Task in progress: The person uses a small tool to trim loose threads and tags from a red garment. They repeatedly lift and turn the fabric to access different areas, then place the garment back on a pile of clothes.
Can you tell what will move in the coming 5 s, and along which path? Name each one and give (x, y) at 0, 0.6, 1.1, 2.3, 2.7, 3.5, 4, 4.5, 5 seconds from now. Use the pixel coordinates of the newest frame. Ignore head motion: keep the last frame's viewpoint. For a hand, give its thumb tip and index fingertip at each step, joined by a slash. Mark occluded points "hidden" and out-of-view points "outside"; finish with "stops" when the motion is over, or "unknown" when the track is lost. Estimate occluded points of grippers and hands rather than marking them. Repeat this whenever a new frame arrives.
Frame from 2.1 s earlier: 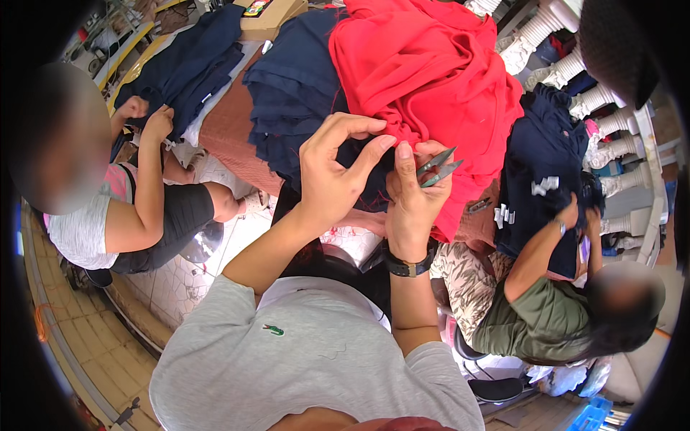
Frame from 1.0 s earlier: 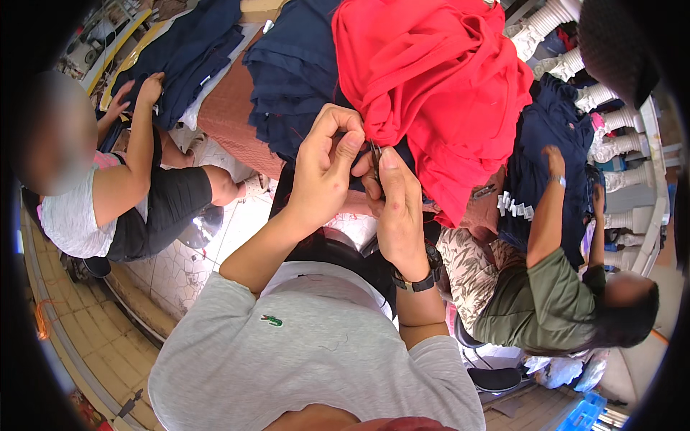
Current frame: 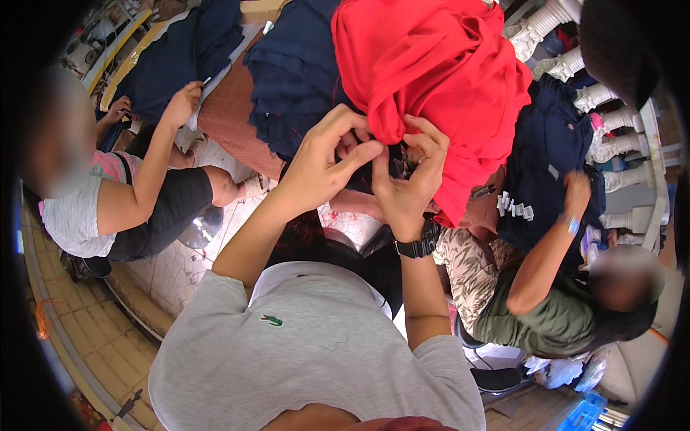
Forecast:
red shirt: (426, 70) (432, 47) (437, 46) (432, 44) (445, 44) (444, 62) (433, 56) (439, 27) (414, 52)
thread snips: (408, 156) (459, 124) (469, 123) (477, 122) (489, 137) (501, 187) (504, 155) (515, 106) (526, 100)
left hand: (371, 146)/(372, 135) (359, 85)/(354, 96) (395, 66)/(392, 59) (379, 132)/(376, 119) (367, 13)/(362, 6) (428, 20)/(442, 16) (441, 130)/(455, 123) (450, 62)/(450, 39) (383, 112)/(364, 44)
right hand: (387, 146)/(410, 135) (416, 107)/(423, 96) (445, 105)/(431, 100) (440, 104)/(449, 84) (455, 110)/(468, 92) (486, 165)/(491, 160) (481, 136)/(492, 124) (504, 93)/(512, 80) (509, 98)/(519, 82)

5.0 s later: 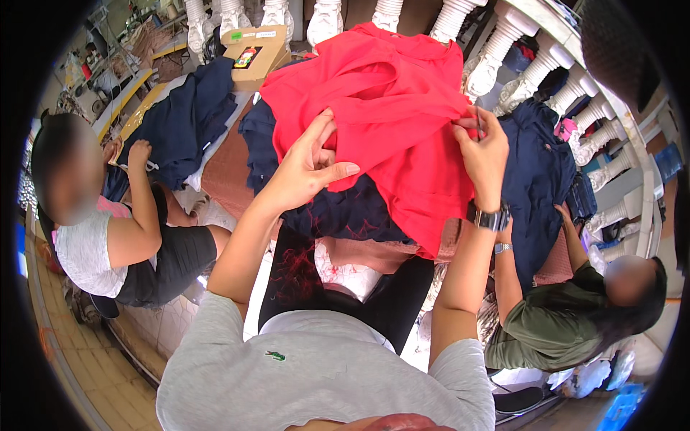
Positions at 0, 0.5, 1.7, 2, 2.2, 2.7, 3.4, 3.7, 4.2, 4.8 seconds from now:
thread snips: (479, 126) (445, 127) (447, 131) (447, 142) (447, 161) (365, 168) (392, 164) (391, 162) (391, 165) (359, 190)
left hand: (351, 164)/(331, 108) (382, 143)/(383, 121) (335, 117)/(340, 118) (355, 147)/(345, 134) (350, 142)/(350, 137) (349, 155)/(349, 153) (349, 146)/(344, 130) (348, 149)/(346, 143) (348, 152)/(342, 146) (343, 169)/(341, 170)
right hand: (463, 129)/(470, 111) (423, 117)/(422, 104) (419, 120)/(422, 113) (419, 130)/(422, 123) (420, 141)/(420, 138) (373, 146)/(359, 180) (370, 151)/(377, 137) (369, 145)/(372, 140) (372, 148)/(377, 146) (364, 165)/(344, 198)

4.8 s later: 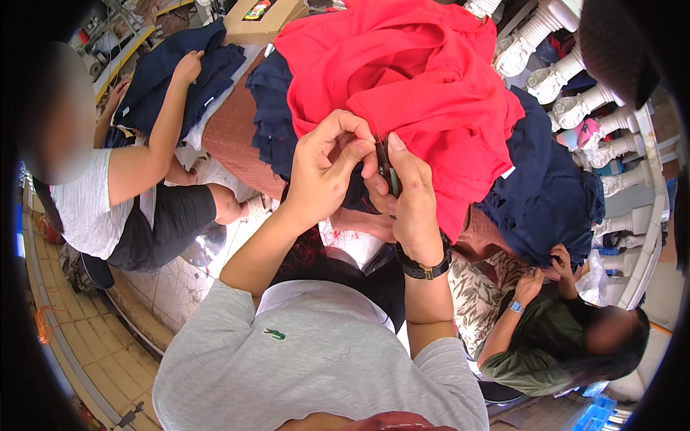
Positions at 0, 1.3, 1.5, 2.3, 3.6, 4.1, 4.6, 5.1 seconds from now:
red shirt: (404, 78) (403, 88) (405, 87) (402, 89) (430, 75) (422, 71) (420, 75) (420, 77)
thread snips: (387, 167) (381, 179) (390, 190) (368, 172) (470, 144) (441, 154) (446, 173) (418, 149)
left hand: (371, 140)/(368, 141) (365, 154)/(357, 148) (365, 158)/(360, 151) (359, 164)/(357, 166) (418, 96)/(414, 75) (416, 106)/(409, 105) (412, 115)/(409, 124) (416, 125)/(409, 132)
right hand: (396, 139)/(368, 173) (395, 176)/(366, 188) (403, 176)/(372, 188) (373, 162)/(372, 193) (446, 125)/(434, 116) (432, 131)/(431, 117) (444, 162)/(413, 154) (425, 157)/(405, 176)

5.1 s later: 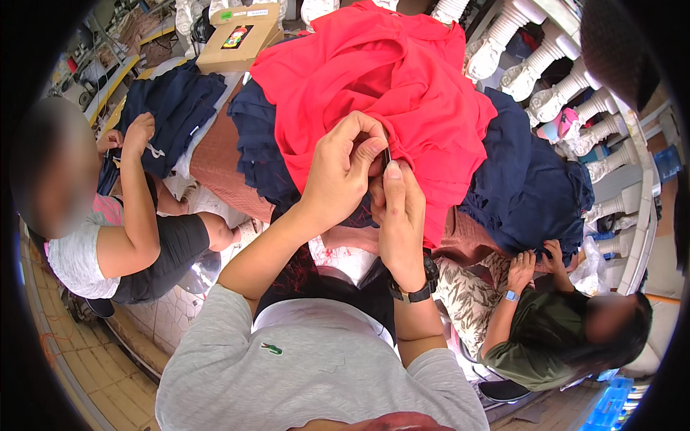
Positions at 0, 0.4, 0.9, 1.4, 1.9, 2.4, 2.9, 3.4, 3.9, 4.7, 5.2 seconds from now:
red shirt: (383, 92) (383, 93) (381, 97) (382, 99) (381, 101) (377, 113) (368, 137) (371, 138) (408, 87) (399, 63) (374, 56)
thread snips: (387, 159) (390, 157) (424, 184) (388, 174) (386, 160) (441, 195) (486, 199) (322, 243) (557, 91) (515, 78) (457, 139)
left hand: (382, 138)/(378, 145) (382, 141)/(376, 146) (384, 144)/(379, 130) (381, 139)/(376, 141) (381, 144)/(375, 147) (305, 174)/(293, 148) (267, 183)/(274, 160) (290, 222)/(307, 210) (281, 74)/(265, 56) (301, 72)/(298, 44) outside
right hand: (394, 167)/(378, 187) (395, 161)/(380, 184) (418, 176)/(391, 189) (400, 171)/(379, 193) (390, 165)/(375, 186) (419, 177)/(428, 166) (457, 189)/(474, 177) (312, 236)/(312, 216) (533, 73)/(537, 77) (477, 61)/(484, 52) (414, 116)/(453, 87)

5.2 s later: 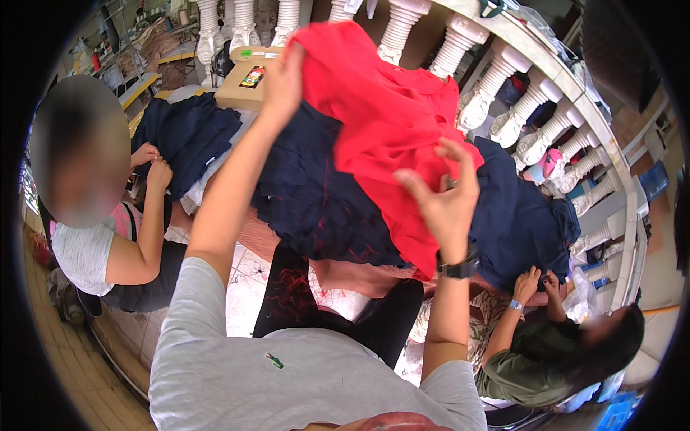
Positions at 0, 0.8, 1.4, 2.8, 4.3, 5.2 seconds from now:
red shirt: (383, 113) (378, 114) (374, 126) (373, 134) (390, 140) (388, 139)
thread snips: (448, 185) (588, 85) hidden (479, 143) (445, 189) (420, 156)
left hand: (300, 53)/(310, 50) outside (292, 25)/(304, 31) (275, 138)/(274, 117) (410, 167)/(409, 160) (386, 165)/(381, 161)
right hand: (415, 167)/(447, 143) (575, 75)/(570, 76) (519, 80)/(514, 82) (457, 124)/(459, 121) (411, 190)/(427, 169) (407, 158)/(415, 145)

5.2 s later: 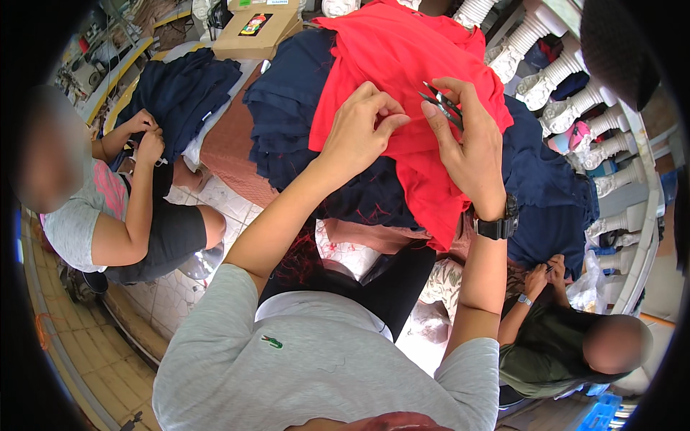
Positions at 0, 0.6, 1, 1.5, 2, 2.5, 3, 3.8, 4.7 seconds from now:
red shirt: (404, 84) (404, 87) (405, 85) (400, 84) (403, 93) (401, 88) (382, 73) (387, 62) (384, 74)
thread snips: (444, 107) (422, 124) (429, 116) (430, 111) (414, 146) (460, 135) (476, 51) (382, 80) (396, 68)
left hand: (402, 115)/(396, 110) (394, 112)/(394, 114) (396, 114)/(394, 116) (390, 137)/(389, 130) (356, 148)/(350, 138) (322, 125)/(318, 119) (299, 87)/(306, 71) (347, 76)/(346, 78) (346, 90)/(343, 93)
right hand: (428, 108)/(438, 93) (421, 125)/(422, 120) (424, 118)/(425, 113) (426, 109)/(433, 100) (401, 157)/(413, 134) (456, 135)/(459, 111) (452, 53)/(467, 38) (374, 85)/(379, 73) (381, 71)/(387, 64)

